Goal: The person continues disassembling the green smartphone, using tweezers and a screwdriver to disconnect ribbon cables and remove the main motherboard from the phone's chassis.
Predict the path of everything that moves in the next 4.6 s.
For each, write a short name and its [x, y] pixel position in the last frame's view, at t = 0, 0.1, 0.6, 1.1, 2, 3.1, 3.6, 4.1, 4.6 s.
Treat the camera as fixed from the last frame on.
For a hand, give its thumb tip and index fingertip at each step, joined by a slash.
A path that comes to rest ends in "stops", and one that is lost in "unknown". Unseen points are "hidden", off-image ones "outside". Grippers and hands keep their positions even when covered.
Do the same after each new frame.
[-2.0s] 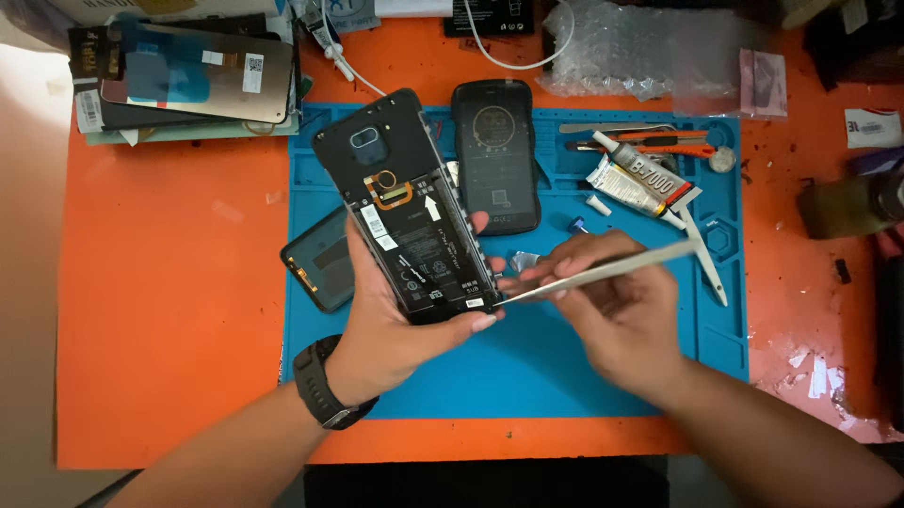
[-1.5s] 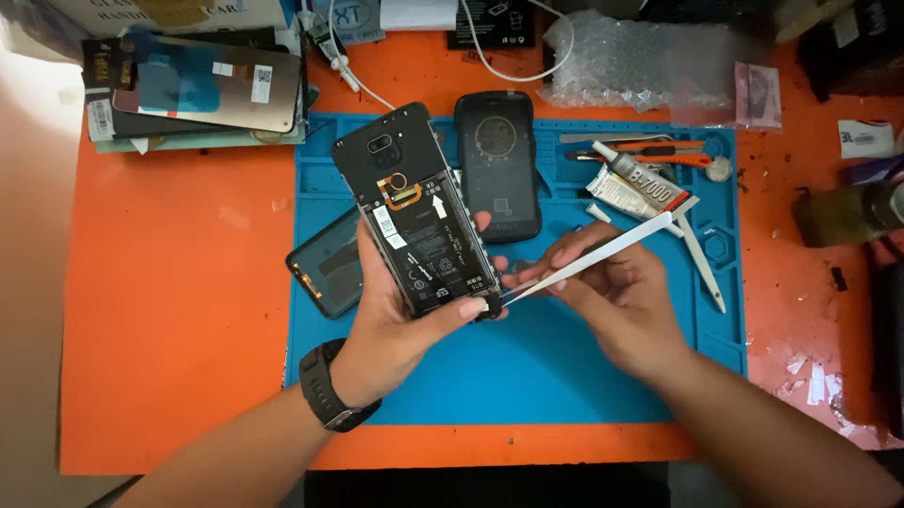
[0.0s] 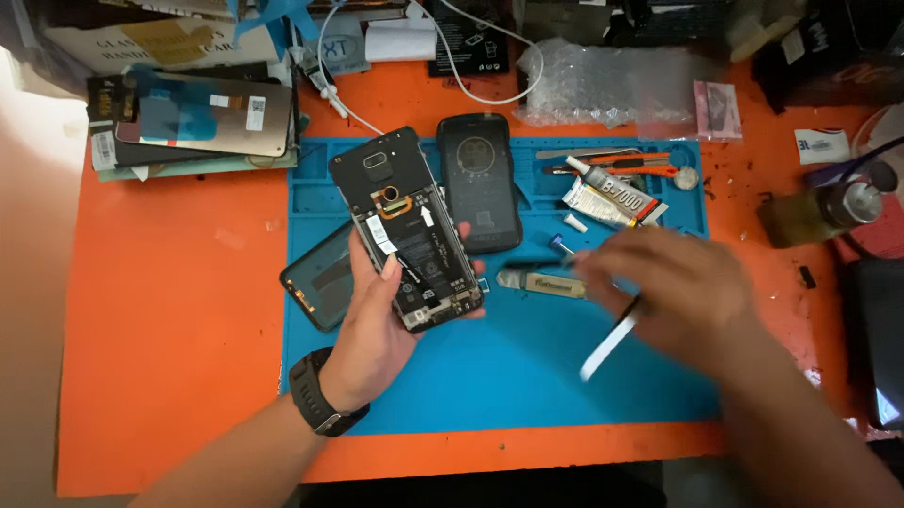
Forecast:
opened smartphone chassis: [405, 230] [411, 233] [417, 235] [417, 238] [513, 312] [529, 262] [528, 261] [503, 266] [483, 269]
metal tweezers: [619, 332] [636, 291] [614, 275] [619, 253] [622, 298] [670, 251] [674, 251] [667, 273] [637, 294]
black motherboard cover plate: [379, 167] [385, 169] [390, 170] [395, 174] [542, 263] [586, 217] [587, 218] [570, 245] [559, 275]
fingerprint sensor with orange flex cable: [393, 202] [398, 206] [402, 207] [406, 213] [522, 300] [562, 246] [562, 248] [539, 268] [522, 283]
left hand: [394, 262]/[387, 198] [403, 265]/[389, 200] [405, 269]/[395, 202] [412, 279]/[397, 204] [502, 372]/[513, 274] [488, 361]/[482, 261] [487, 360]/[480, 261] [469, 314]/[442, 248] [436, 288]/[419, 241]
right hand: [580, 280]/[584, 267] [590, 253]/[599, 244] [589, 253]/[598, 246] [596, 240]/[595, 216] [558, 290]/[547, 253] [600, 242]/[598, 221] [601, 244]/[599, 223] [592, 271]/[597, 254] [562, 315]/[584, 287]

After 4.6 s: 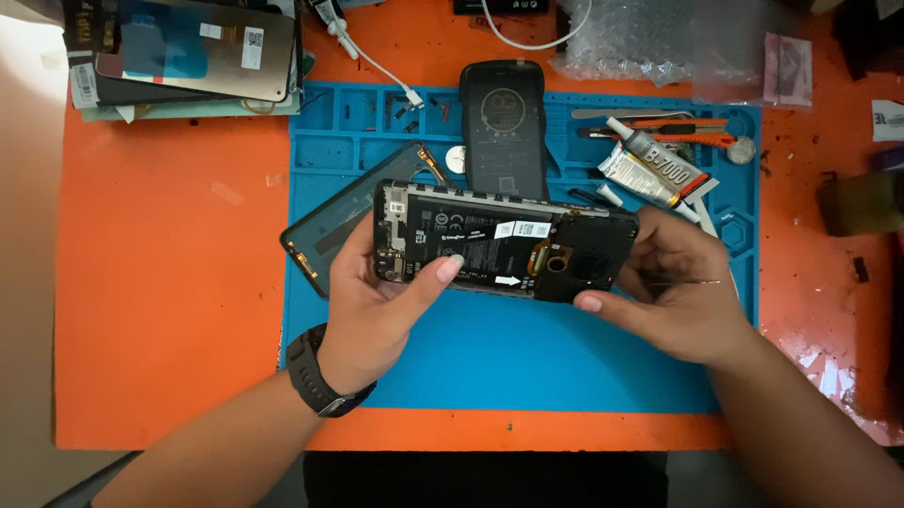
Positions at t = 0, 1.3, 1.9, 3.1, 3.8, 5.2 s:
opened smartphone chassis: [504, 244] [462, 224] [458, 224] [430, 226] [442, 228] [563, 258]
metal tweezers: [678, 284] [587, 288] [579, 329] [682, 246] [627, 248] [762, 267]
black motherboard cover plate: [590, 257] [540, 256] [542, 257] [613, 182] [588, 198] [588, 198]
fingerprint sensor with orange flex cable: [548, 262] [515, 252] [508, 249] [468, 265] [480, 261] [572, 256]
left hand: [451, 264]/[434, 209] [483, 302]/[436, 199] [474, 293]/[417, 186] [410, 248]/[395, 181] [425, 266]/[397, 178] [521, 365]/[503, 269]
right hand: [588, 300]/[617, 270] [531, 305]/[568, 217] [556, 303]/[562, 273] [651, 195]/[654, 207] [628, 226]/[632, 206] [669, 239]/[664, 204]

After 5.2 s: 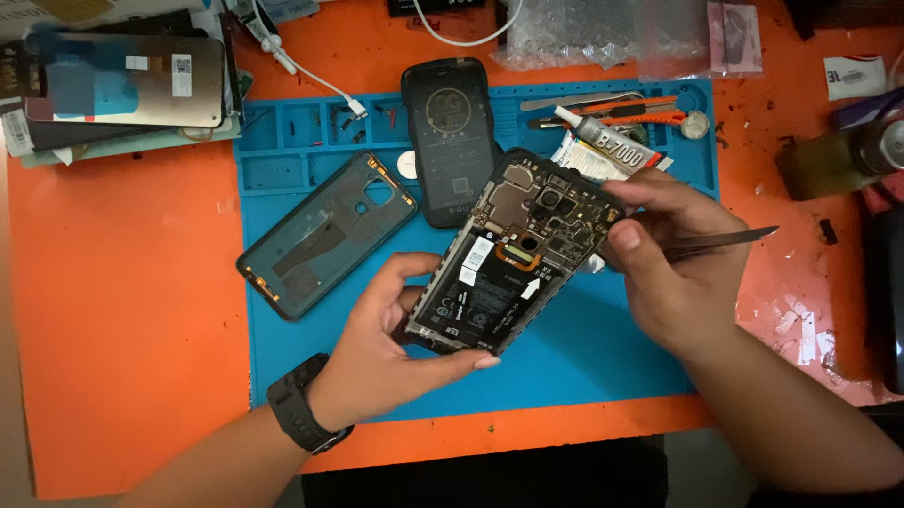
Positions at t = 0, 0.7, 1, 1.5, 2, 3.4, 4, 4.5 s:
opened smartphone chassis: [514, 254] [491, 308] [493, 313] [466, 332] [442, 317] [455, 314] [458, 318] [436, 313]
metal tweezers: [709, 243] [585, 269] [589, 275] [577, 300] [615, 270] [564, 338] [553, 338] [605, 280]
fingerprint sensor with orange flex cable: [523, 251] [492, 303] [491, 310] [469, 329] [443, 303] [454, 299] [457, 304] [437, 291]
left hand: [482, 368]/[457, 272] [493, 354]/[492, 270] [492, 359]/[489, 273] [481, 365]/[491, 293] [461, 322]/[478, 263] [476, 320]/[480, 260] [477, 327]/[480, 261] [459, 319]/[464, 256]
right hand: [617, 224]/[610, 188] [523, 300]/[509, 272] [522, 304]/[508, 289] [502, 325]/[488, 304] [556, 280]/[525, 295] [535, 370]/[451, 294] [530, 372]/[448, 303] [600, 326]/[496, 257]

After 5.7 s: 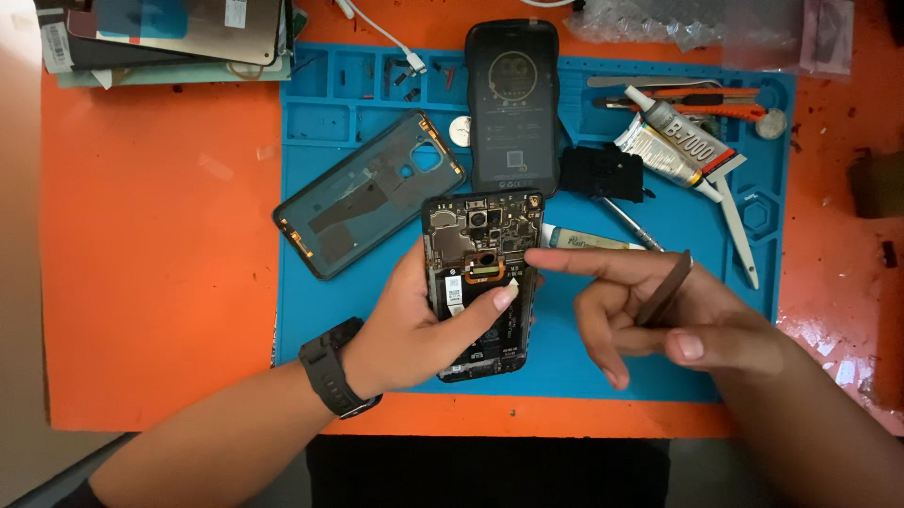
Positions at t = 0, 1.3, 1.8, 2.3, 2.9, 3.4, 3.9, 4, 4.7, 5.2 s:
opened smartphone chassis: [482, 284] [483, 283] [482, 288] [482, 288] [489, 294] [490, 296] [494, 294] [496, 296] [501, 311] [501, 305]
metal tweezers: [662, 294] [631, 322] [632, 323] [632, 320] [628, 301] [625, 298] [633, 320] [634, 324] [581, 345] [587, 326]
fingerprint sensor with orange flex cable: [484, 267] [487, 263] [487, 266] [486, 267] [494, 276] [493, 276] [498, 276] [499, 279] [514, 293] [511, 297]
left hand: [506, 293]/[506, 230] [508, 289]/[502, 234] [507, 292]/[501, 231] [507, 295]/[502, 234] [512, 302]/[511, 248] [513, 304]/[516, 247] [516, 304]/[517, 242] [517, 304]/[518, 241] [525, 325]/[534, 262] [522, 311]/[532, 248]
right hand: [668, 337]/[532, 250] [624, 366]/[526, 252] [604, 370]/[527, 253] [604, 367]/[528, 253] [606, 347]/[531, 263] [608, 344]/[531, 263] [617, 373]/[528, 261] [617, 376]/[528, 264] [575, 372]/[523, 294] [539, 330]/[540, 287]

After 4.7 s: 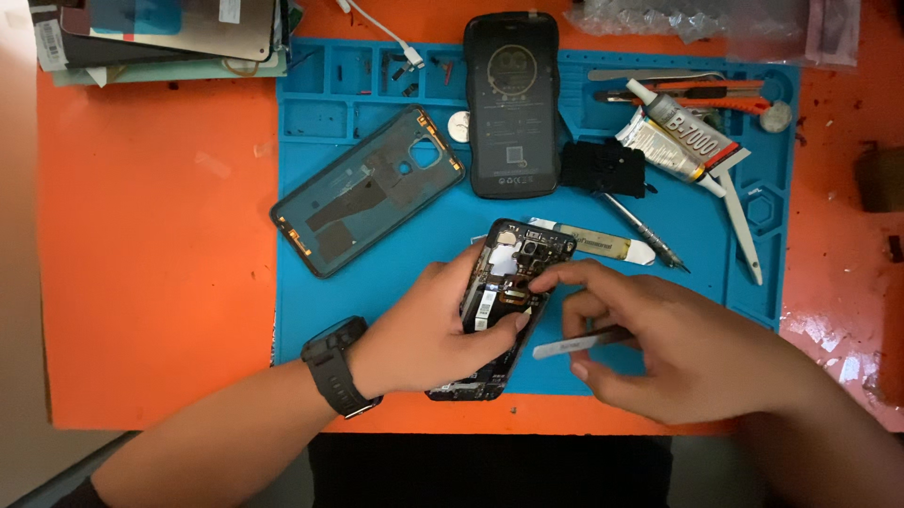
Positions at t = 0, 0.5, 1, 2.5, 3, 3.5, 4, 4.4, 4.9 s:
opened smartphone chassis: [503, 308] [503, 302] [506, 301] [467, 270] [490, 287] [491, 287] [493, 286] [494, 288] [502, 294]
metal tweezers: [583, 341] [590, 323] [565, 339] [639, 307] [628, 328] [621, 319] [616, 322] [614, 323] [616, 296]
fingerprint sensor with orange flex cable: [516, 289] [512, 294] [509, 298] [583, 213] stops
left hand: [526, 322]/[536, 258] [523, 308]/[533, 244] [533, 336]/[539, 242] [490, 279]/[479, 204] [512, 299]/[507, 227] [512, 298]/[506, 227] [516, 298]/[510, 228] [515, 299]/[512, 231] [522, 307]/[523, 240]
right hand: [577, 369]/[525, 291] [541, 328]/[542, 283] [526, 329]/[529, 295] [584, 291]/[566, 255] [576, 309]/[547, 255] [571, 313]/[536, 255] [574, 320]/[536, 256] [576, 327]/[534, 257] [580, 309]/[541, 274]

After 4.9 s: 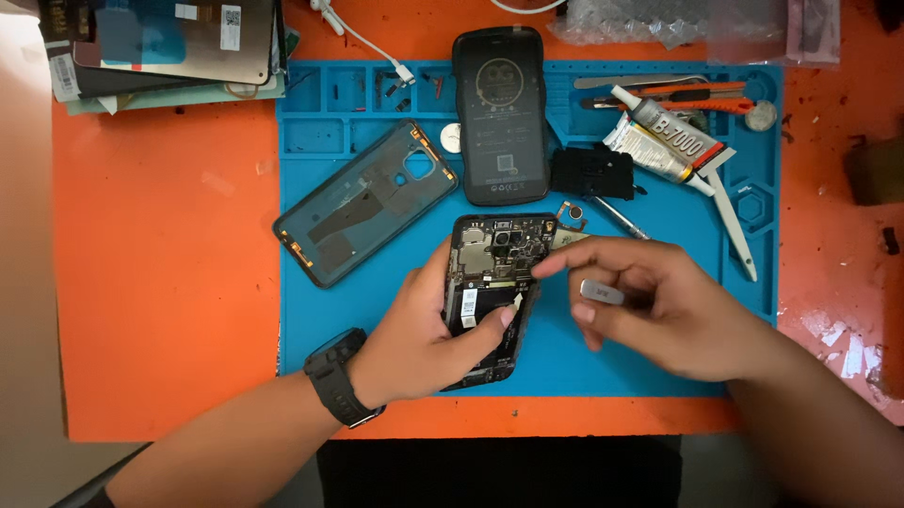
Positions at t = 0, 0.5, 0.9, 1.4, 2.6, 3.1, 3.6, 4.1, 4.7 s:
opened smartphone chassis: [496, 296] [497, 297] [495, 295] [494, 298] [508, 309] [491, 291] [507, 266] [517, 278] [518, 288]
metal tweezers: [607, 295] [615, 291] [628, 320] [624, 236] [618, 245] [608, 255] [620, 294] [609, 323] [597, 304]
left hand: [515, 308]/[515, 243] [516, 312]/[520, 245] [525, 314]/[518, 234] [523, 317]/[516, 237] [530, 339]/[522, 253] [517, 310]/[501, 227] [511, 308]/[483, 242] [519, 312]/[515, 231] [523, 319]/[523, 241]
right hand: [572, 308]/[534, 276] [575, 305]/[544, 287] [579, 341]/[542, 307] [568, 280]/[564, 225] [571, 272]/[565, 271] [562, 279]/[551, 251] [579, 334]/[524, 265] [572, 362]/[512, 250] [574, 340]/[516, 259]

